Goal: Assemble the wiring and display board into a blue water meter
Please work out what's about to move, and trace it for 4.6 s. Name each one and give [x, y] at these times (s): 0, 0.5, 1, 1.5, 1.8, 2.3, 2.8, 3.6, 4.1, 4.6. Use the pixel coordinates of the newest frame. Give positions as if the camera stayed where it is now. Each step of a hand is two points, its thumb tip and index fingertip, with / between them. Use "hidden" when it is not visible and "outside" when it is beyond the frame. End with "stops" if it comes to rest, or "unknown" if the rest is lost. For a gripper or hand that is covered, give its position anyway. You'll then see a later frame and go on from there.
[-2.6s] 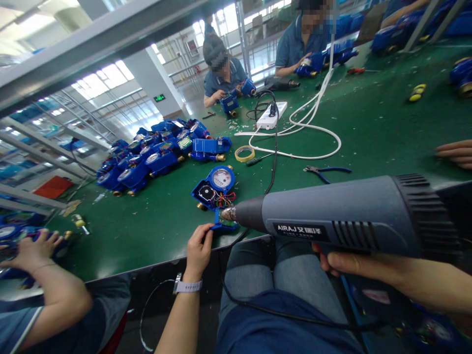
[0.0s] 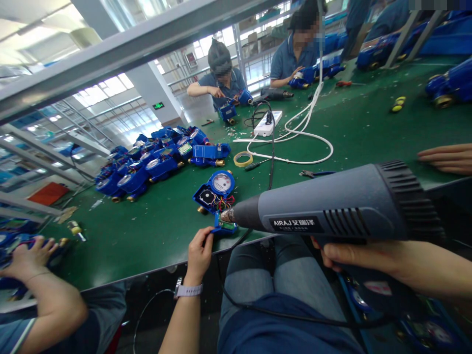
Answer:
grey and black heat gun: [332, 208] [364, 186] [424, 142] [361, 121] [361, 121] hidden hidden hidden hidden hidden
wired display board in blue housing: [225, 225] [224, 224] [225, 224] [225, 223] [227, 226] [228, 227] [233, 223] [235, 228] [230, 232] [230, 233]
green-handled screwdriver: [255, 166] [255, 166] [255, 166] [255, 166] [255, 166] [260, 171] [257, 206] [257, 206] [268, 214] [269, 253]
left hand: [212, 234]/[215, 231] [212, 235]/[215, 231] [213, 235]/[214, 231] [215, 233]/[216, 231] [215, 236]/[217, 234] [215, 239]/[217, 239] [230, 241]/[231, 241] [230, 239]/[235, 214] [225, 244]/[227, 218] [233, 255]/[231, 218]
right hand: [322, 247]/[324, 264] [350, 219]/[336, 221] [401, 144]/[385, 153] unknown

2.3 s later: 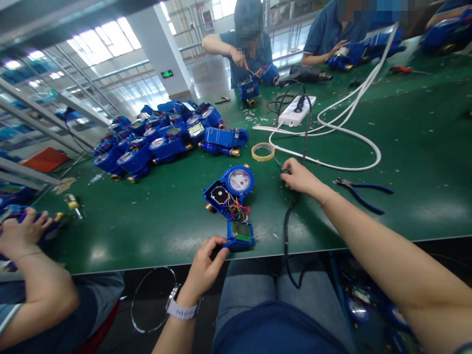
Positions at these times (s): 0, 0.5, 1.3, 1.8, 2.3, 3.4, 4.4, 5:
wired display board in blue housing: [240, 234] [251, 235] [255, 246] [247, 246] [247, 249] [239, 253] [241, 257] [239, 259]
green-handled screwdriver: [284, 170] [285, 220] [285, 220] [298, 233] [296, 285] [280, 283] [281, 279] [277, 278]
left hand: [225, 247]/[227, 246] [244, 255]/[244, 254] [250, 263]/[254, 225] [242, 265]/[242, 225] [250, 280]/[248, 228] [243, 294]/[247, 229] [246, 300]/[249, 240] [247, 298]/[247, 243]
right hand: [276, 172]/[279, 168] [267, 234]/[269, 230] [267, 243]/[278, 241] [297, 241]/[287, 251] [306, 295]/[289, 273] [289, 289]/[270, 280] [289, 278]/[277, 274] [285, 281]/[268, 274]

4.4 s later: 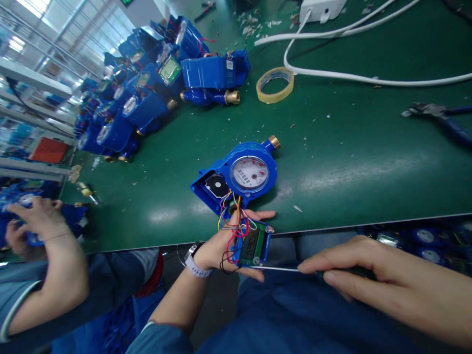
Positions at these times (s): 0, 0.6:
right hand: [323, 275]/[303, 265] [317, 282]/[291, 269]

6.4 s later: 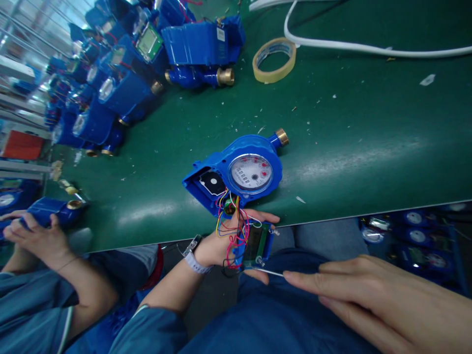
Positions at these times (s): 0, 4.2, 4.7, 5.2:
green-handled screwdriver: [291, 276] [282, 273] [298, 277] [302, 281]
right hand: [325, 297]/[281, 273] [300, 280]/[267, 272] [336, 299]/[292, 281] [355, 303]/[291, 285]

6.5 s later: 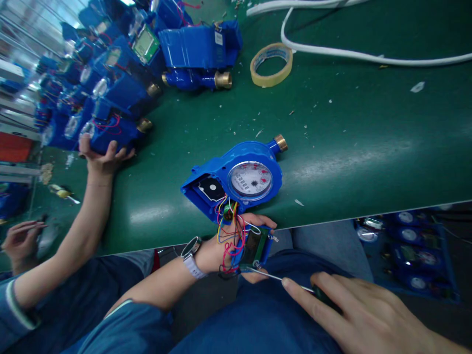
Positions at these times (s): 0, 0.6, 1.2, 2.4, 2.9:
wired display board in blue housing: [253, 247] [252, 248] [250, 261] [248, 250] [244, 246]
green-handled screwdriver: [302, 288] [293, 291] [281, 299] [281, 291] [283, 294]
left hand: [243, 241]/[264, 227] [222, 300]/[256, 209] [185, 259]/[263, 223] [206, 257]/[256, 221] [207, 246]/[253, 218]
right hand: [341, 298]/[287, 281] [333, 311]/[283, 290] [321, 325]/[272, 302] [314, 318]/[274, 290] [322, 323]/[271, 288]

